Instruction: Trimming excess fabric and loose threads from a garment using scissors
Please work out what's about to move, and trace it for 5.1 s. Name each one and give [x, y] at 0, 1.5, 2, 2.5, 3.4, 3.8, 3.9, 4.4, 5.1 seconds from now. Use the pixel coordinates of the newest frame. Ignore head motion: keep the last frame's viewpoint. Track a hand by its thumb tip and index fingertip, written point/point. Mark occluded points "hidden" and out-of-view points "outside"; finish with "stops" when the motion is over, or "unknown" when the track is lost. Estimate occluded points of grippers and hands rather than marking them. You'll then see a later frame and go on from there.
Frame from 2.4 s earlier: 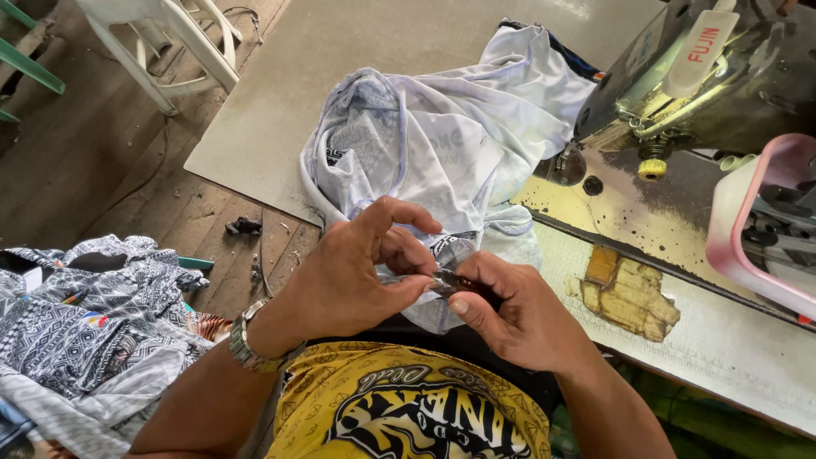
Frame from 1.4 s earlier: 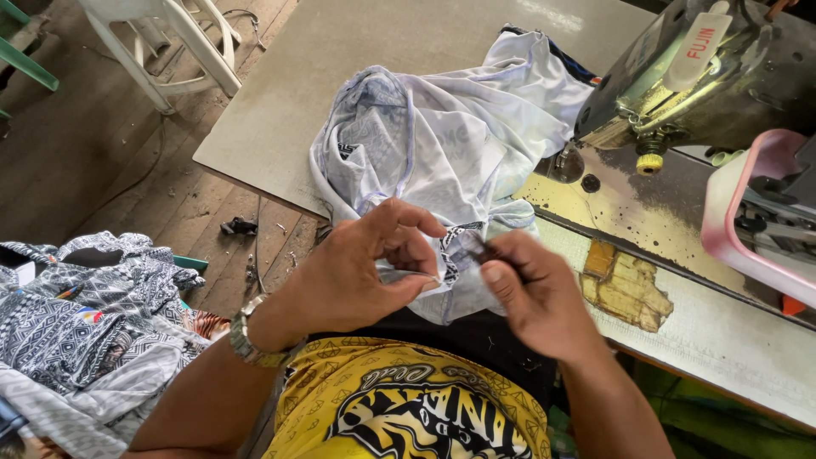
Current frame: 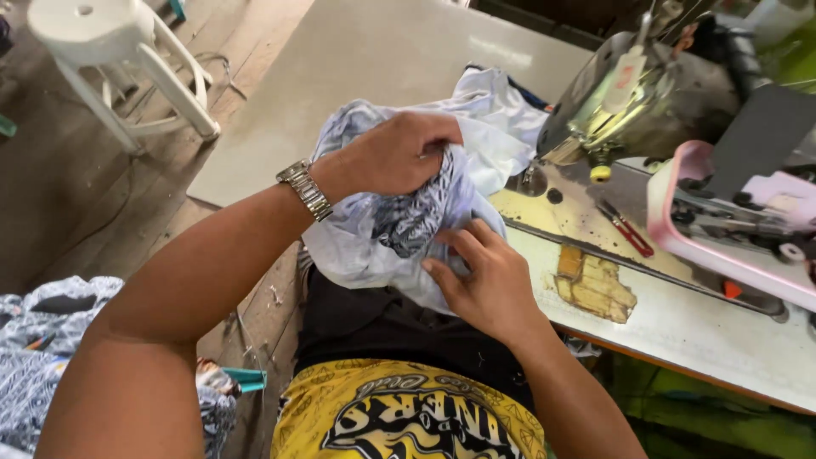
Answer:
white garment with black patterned print: [421, 198] outside [348, 173] [353, 171] [374, 197] [373, 195] [375, 200] [369, 172] [363, 179]
left hand: [437, 158]/[465, 155] outside [460, 193]/[471, 178] [458, 170]/[467, 167] [456, 158]/[453, 152] [435, 145]/[437, 143] [462, 150]/[461, 148] [469, 180]/[465, 181] [457, 225]/[452, 204]
right hand: [423, 263]/[435, 239] [427, 134]/[452, 147] [454, 290]/[457, 260] [457, 277]/[462, 276] [480, 282]/[485, 283] [476, 279]/[482, 281] [477, 280]/[482, 282] [482, 278]/[481, 279] [480, 282]/[487, 284]

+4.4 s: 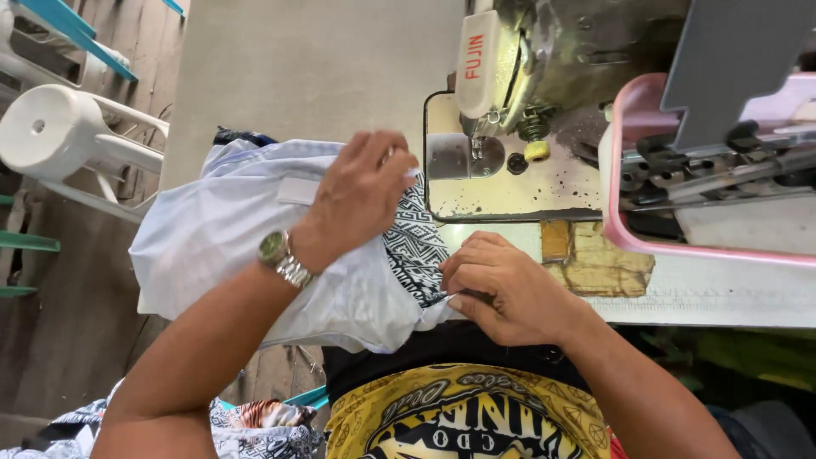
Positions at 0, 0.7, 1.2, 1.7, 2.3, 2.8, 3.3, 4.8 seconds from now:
white garment with black patterned print: [283, 229] [280, 239] [276, 241] [274, 233] [305, 227] [318, 217] [274, 238] [266, 228]
left hand: [410, 179]/[406, 182] [414, 235]/[402, 212] [416, 239]/[415, 206] [414, 245]/[411, 187] [411, 248]/[411, 190] [406, 245]/[402, 186] [407, 248]/[403, 191] [401, 235]/[400, 185]
right hand: [446, 303]/[449, 299] [445, 309]/[456, 305] [445, 314]/[456, 308] [455, 308]/[462, 307] [579, 294]/[567, 288] [807, 220]/outside outside outside

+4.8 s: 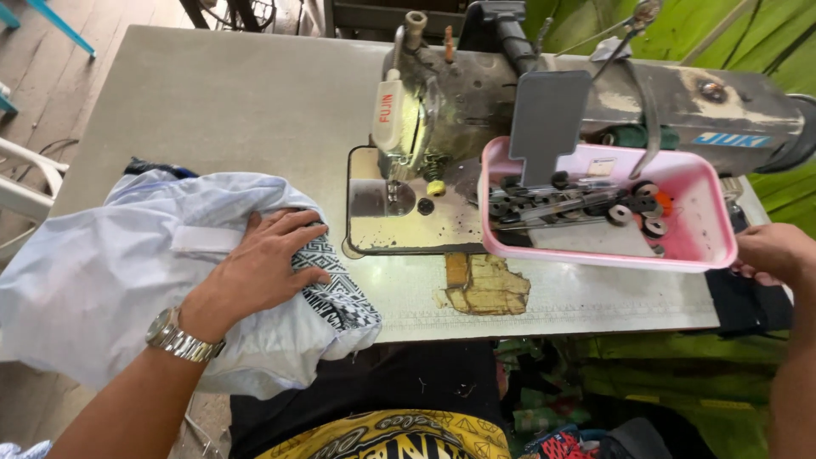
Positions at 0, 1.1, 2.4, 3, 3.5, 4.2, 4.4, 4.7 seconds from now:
white garment with black patterned print: [179, 268] [185, 269] [171, 283] [181, 273] [177, 272] [172, 275] stops
large black tailor's scissors: hidden [655, 378] [469, 382] [452, 402] [449, 408] [441, 405] [440, 406] [448, 412]
left hand: [325, 276]/[326, 230] [335, 285]/[335, 232] [335, 307]/[333, 248] [339, 311]/[328, 255] [337, 309]/[325, 255] [337, 314]/[320, 258] [337, 313]/[316, 258] [336, 314]/[312, 258]
right hand: [716, 243]/[729, 266] outside [530, 402]/[516, 433] [489, 451]/[484, 447] outside outside outside outside

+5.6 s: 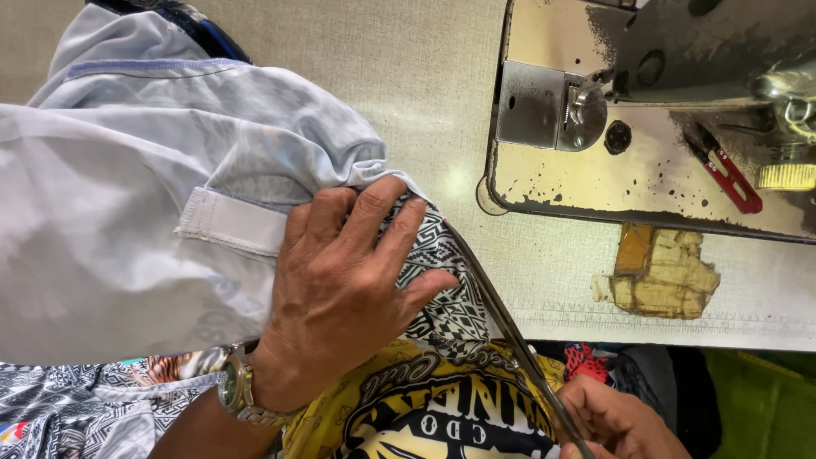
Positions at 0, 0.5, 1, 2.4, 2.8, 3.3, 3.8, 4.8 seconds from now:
white garment with black patterned print: [204, 204] [204, 205] [207, 206] [208, 199] [193, 203] [211, 249] [205, 240] [199, 291]
large black tailor's scissors: [525, 353] [541, 366] [524, 344] [524, 353] [598, 327] [733, 178] [768, 231] [768, 231]
left hand: [457, 283]/[413, 201] [459, 280]/[410, 212] [454, 278]/[409, 218] [455, 276]/[405, 212] [455, 283]/[425, 199] [385, 319]/[351, 294] [404, 290]/[385, 253] unknown
right hand: [555, 441]/[562, 431] [590, 432]/[598, 440] [553, 425]/[567, 418] [540, 442]/[560, 427] [626, 417]/[629, 406] [713, 239]/[763, 271] [724, 299]/[735, 280] [407, 303]/[377, 277]

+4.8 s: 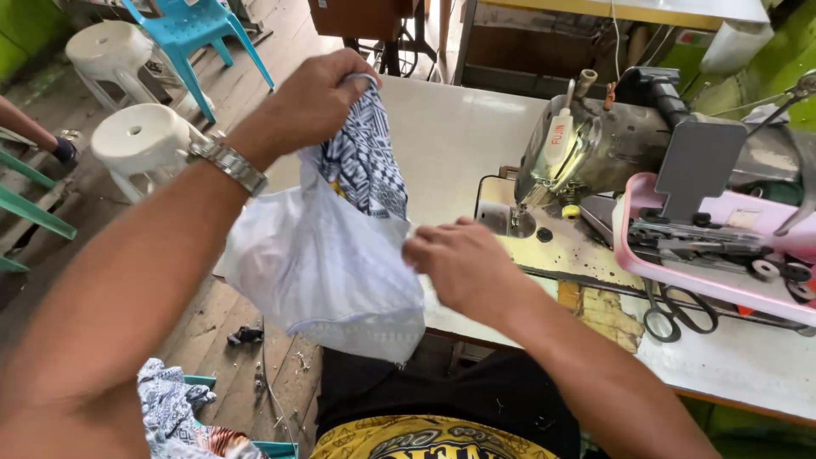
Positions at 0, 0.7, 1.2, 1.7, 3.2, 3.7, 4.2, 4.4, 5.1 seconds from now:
white garment with black patterned print: [334, 249] [358, 254] [379, 274] [378, 278] [364, 249] [348, 253] [343, 251] [339, 253] [347, 243]
large black tailor's scissors: [657, 287] [657, 287] [657, 287] [657, 287] [657, 287] [639, 280] [638, 343] [637, 369] [532, 391]
left hand: [363, 82]/[378, 90] [365, 93]/[380, 114] [410, 185]/[414, 177] [455, 209]/[466, 204] [463, 287]/[461, 284] [468, 284]/[457, 283] [458, 287]/[451, 273] stops
right hand: [417, 267]/[406, 257] [434, 265]/[454, 273] [480, 291]/[471, 291] [491, 311]/[483, 310] [472, 335]/[465, 317] [652, 328]/[689, 303] unknown

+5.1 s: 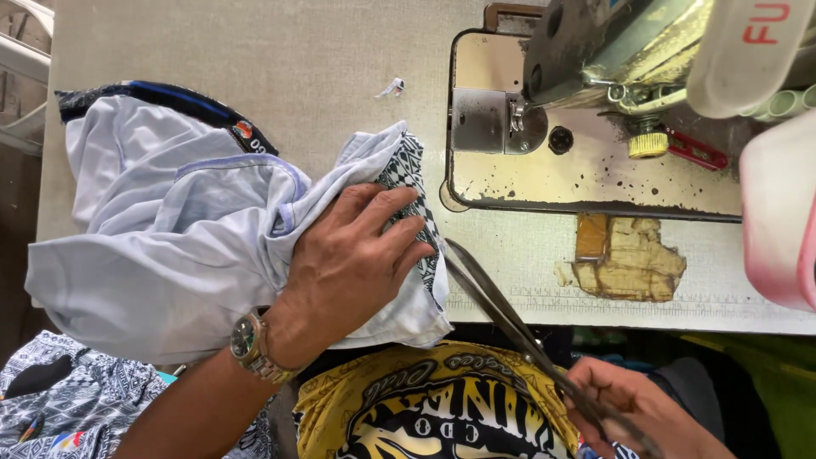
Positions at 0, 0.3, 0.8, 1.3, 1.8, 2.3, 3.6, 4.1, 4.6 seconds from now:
white garment with black patterned print: [229, 229] [220, 219] [214, 223] [214, 224] [218, 226] [216, 226] [217, 216] stops
large black tailor's scissors: [535, 351] [511, 338] [522, 338] [522, 339] [520, 357] [521, 365] [504, 336] [495, 328] [490, 320]
left hand: [433, 242]/[419, 225] [432, 243]/[418, 215] [431, 245]/[411, 222] [430, 241]/[412, 217] [435, 246]/[408, 193] [433, 244]/[408, 199] [435, 241]/[392, 229] [434, 240]/[390, 235] [434, 242]/[388, 234]
right hand: [598, 413]/[573, 410] [575, 399]/[550, 399] [567, 411]/[550, 392] [561, 420]/[551, 398] [553, 448]/[559, 430] outside/[576, 438] [521, 432]/[545, 419] [510, 420]/[534, 416] [504, 411]/[530, 415]

